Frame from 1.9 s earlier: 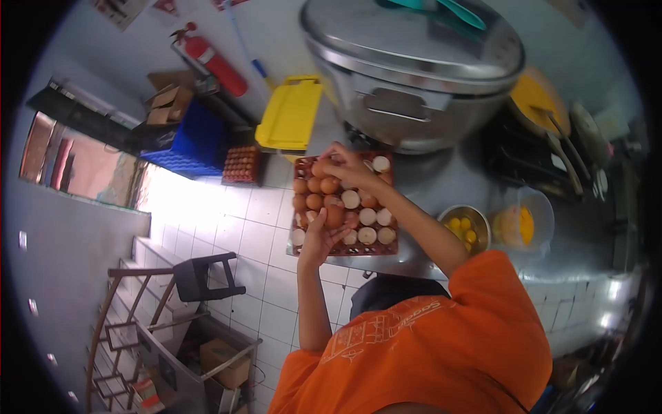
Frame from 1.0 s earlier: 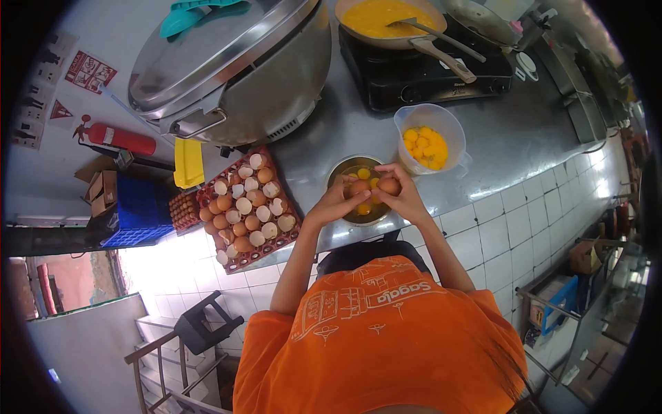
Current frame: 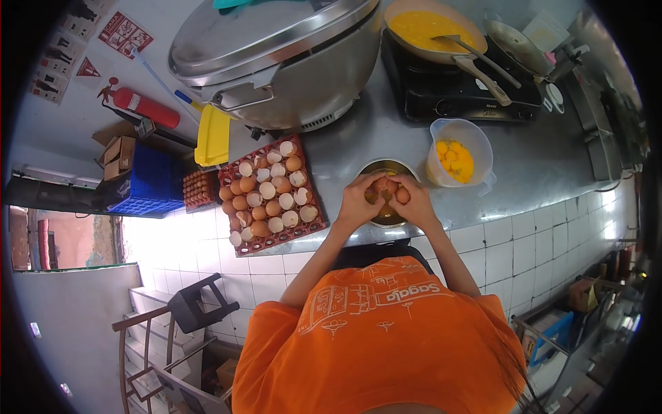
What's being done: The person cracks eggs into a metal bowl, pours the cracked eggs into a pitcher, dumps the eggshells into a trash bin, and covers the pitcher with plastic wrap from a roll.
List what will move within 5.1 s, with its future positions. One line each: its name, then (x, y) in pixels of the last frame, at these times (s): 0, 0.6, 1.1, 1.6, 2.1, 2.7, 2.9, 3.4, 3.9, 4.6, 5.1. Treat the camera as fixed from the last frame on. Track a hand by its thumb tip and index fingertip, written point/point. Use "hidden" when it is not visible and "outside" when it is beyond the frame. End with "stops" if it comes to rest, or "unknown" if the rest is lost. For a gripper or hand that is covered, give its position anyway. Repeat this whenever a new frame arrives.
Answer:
brown egg: (383, 188) (383, 180) (264, 167) hidden hidden hidden hidden hidden hidden hidden hidden
brown egg: (402, 195) (409, 182) (278, 159) (311, 170) (386, 180) (410, 193) (405, 198) (406, 185) (281, 179) (370, 165) (425, 185)
brown egg: hidden hidden hidden (223, 186) (370, 183) (386, 189) (383, 193) (379, 181) (266, 183) hidden hidden
brown egg: hidden hidden hidden hidden hidden hidden hidden hidden (226, 207) (330, 172) (378, 187)
left hand: (383, 194)/(384, 172) (376, 193)/(370, 171) (223, 189)/(219, 177) (224, 183)/(220, 184) (368, 170)/(374, 175) (389, 199)/(385, 183) (383, 202)/(385, 181) (379, 198)/(374, 174) (226, 204)/(223, 195) (323, 163)/(328, 170) (373, 176)/(378, 178)
right hand: (392, 197)/(394, 178) (393, 182)/(395, 179) (266, 166)/(274, 161) (303, 169)/(305, 165) (381, 190)/(389, 173) (396, 199)/(395, 184) (396, 201)/(397, 183) (389, 185)/(390, 176) (268, 187)/(267, 172) (353, 170)/(367, 149) (413, 186)/(426, 171)

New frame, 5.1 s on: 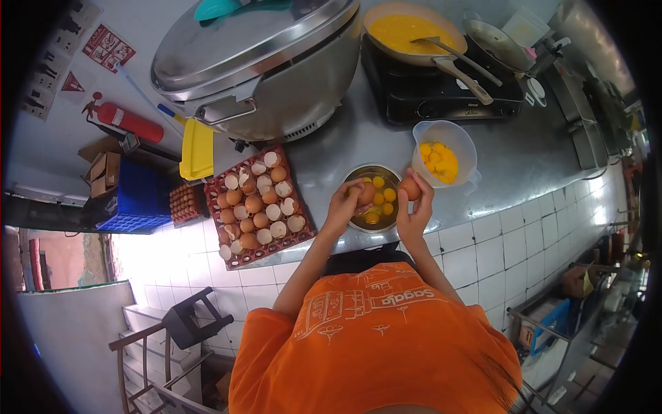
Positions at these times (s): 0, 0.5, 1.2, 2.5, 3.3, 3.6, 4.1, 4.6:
brown egg: (411, 188) (382, 193) (374, 192) (234, 188) hidden hidden hidden hidden
brown egg: (364, 193) (354, 199) (353, 198) (229, 235) (235, 228) (319, 192) (363, 194) (361, 195)
brown egg: hidden hidden hidden hidden (236, 191) (342, 167) (388, 191) (381, 191)
left hand: (359, 183)/(363, 184) (375, 201)/(373, 182) (372, 200)/(366, 184) (241, 228)/(221, 215) (218, 229)/(231, 217) (303, 182)/(321, 185) (383, 198)/(379, 174) (375, 200)/(374, 180)
right hand: (399, 190)/(410, 174) (381, 190)/(380, 186) (379, 203)/(378, 182) (240, 209)/(232, 196) (233, 201)/(226, 184) (338, 181)/(349, 160) (392, 189)/(392, 180) (386, 202)/(384, 184)

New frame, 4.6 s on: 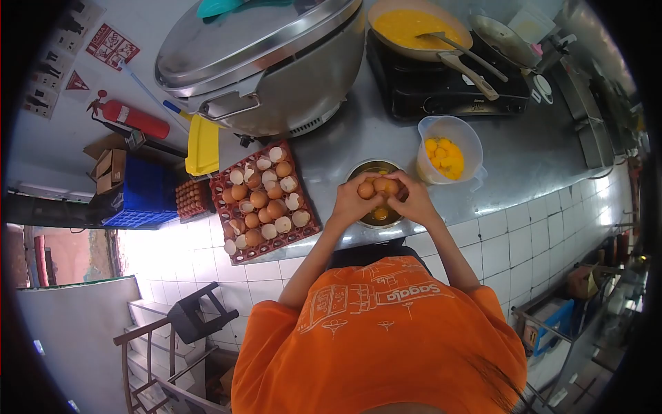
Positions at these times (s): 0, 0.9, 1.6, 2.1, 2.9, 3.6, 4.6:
brown egg: (366, 190) (238, 229) (232, 218) (356, 187) (365, 190) (321, 189) (206, 239)
brown egg: (386, 186) (234, 182) hidden hidden hidden hidden hidden
brown egg: hidden hidden (231, 187) (369, 180) (386, 187) (351, 175) (239, 208)
left hand: (380, 196)/(379, 176) (243, 214)/(237, 210) (221, 210)/(235, 206) (353, 168)/(367, 175) (379, 197)/(376, 179) (342, 187)/(330, 172) (193, 226)/(206, 222)
right hand: (391, 198)/(389, 179) (231, 200)/(233, 186) (227, 186)/(229, 180) (363, 194)/(374, 177) (387, 200)/(387, 182) (363, 182)/(353, 165) (257, 221)/(239, 220)

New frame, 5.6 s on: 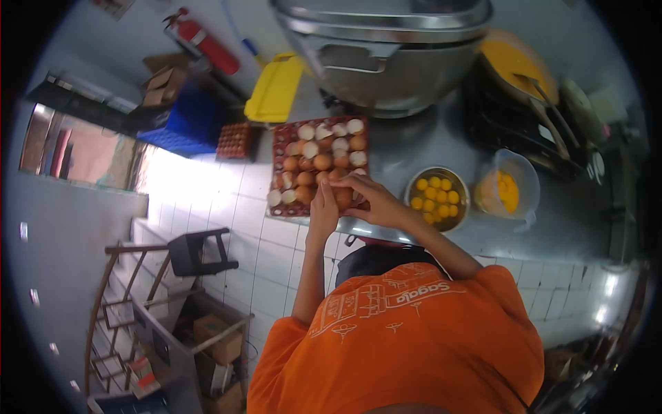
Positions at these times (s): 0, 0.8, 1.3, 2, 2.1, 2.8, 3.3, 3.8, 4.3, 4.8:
red plastic egg tray: (320, 168) (320, 168) (320, 168) (320, 168) (320, 168) (320, 168) (320, 168) (320, 168) (326, 165) (286, 146)
brown egg: (340, 196) (531, 225) (454, 212) (451, 204) (450, 204) (451, 200) (454, 194) (419, 181) hidden hidden
left hand: (327, 181)/(327, 182) (411, 198)/(409, 180) (452, 220)/(462, 199) (447, 210)/(448, 192) (446, 209)/(446, 190) (454, 208)/(453, 188) (435, 205)/(452, 194) (423, 198)/(412, 175) (280, 178)/(266, 160) (223, 141)/(239, 141)
right hand: (344, 213)/(336, 187) (523, 218)/(542, 209) (459, 202)/(451, 198) (454, 218)/(458, 200) (452, 217)/(458, 198) (454, 210)/(457, 190) (467, 208)/(463, 195) (434, 189)/(436, 183) (356, 163)/(366, 152) (303, 142)/(311, 144)

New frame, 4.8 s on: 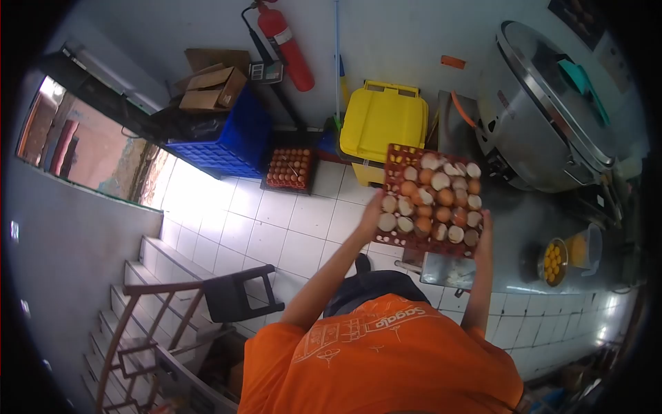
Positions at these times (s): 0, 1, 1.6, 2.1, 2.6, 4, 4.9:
red plastic egg tray: (431, 202) (296, 156) (381, 152) (378, 159) (380, 153) (248, 132) (241, 117)
broom and blue dustpan: (340, 88) (340, 88) (340, 88) (340, 88) (340, 88) (344, 89) (322, 100)
left hand: (380, 189)/(394, 191) (254, 159)/(262, 158) (345, 134)/(354, 134) (347, 141)/(352, 143) (344, 130)/(351, 129) (224, 147)/(221, 147) (219, 128)/(219, 120)
right hand: (487, 212)/(479, 210) (327, 138)/(330, 140) (414, 144)/(412, 145) (410, 144)/(403, 146) (419, 147)/(414, 146) (333, 76)/(350, 71) (315, 84)/(316, 83)

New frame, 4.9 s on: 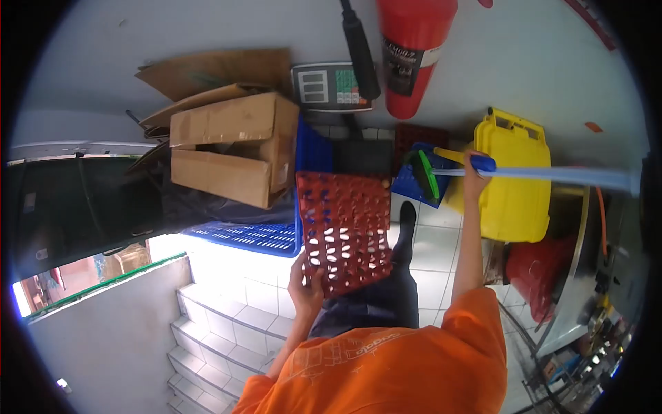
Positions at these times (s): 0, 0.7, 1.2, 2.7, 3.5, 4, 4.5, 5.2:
red plastic egg tray: (344, 230) (415, 174) (427, 152) hidden hidden hidden hidden hidden
round metal bowl: (596, 324) (596, 324) (596, 324) (596, 324) (596, 324) (597, 325) (599, 327) (617, 334)
clear plastic pitcher: (613, 306) (613, 306) (613, 306) (613, 306) (613, 306) (613, 306) (616, 304) (610, 320)
broom and blue dustpan: (462, 168) (470, 284) (459, 273) (490, 145) (490, 145) (490, 145) (490, 145) hidden
left hand: (319, 273)/(306, 254) (387, 190)/(379, 178) (406, 156)/(394, 147) (376, 254)/(374, 250) (552, 361)/(551, 350) (592, 322)/(595, 306) (591, 329)/(595, 316) (609, 338)/(614, 325)
right hand: (467, 154)/(472, 154) (484, 295)/(487, 295) (473, 292)/(476, 292) (435, 335)/(433, 335) (469, 374)/(473, 373) (577, 367)/(578, 363) (617, 313)/(620, 310) (616, 323)/(619, 319)

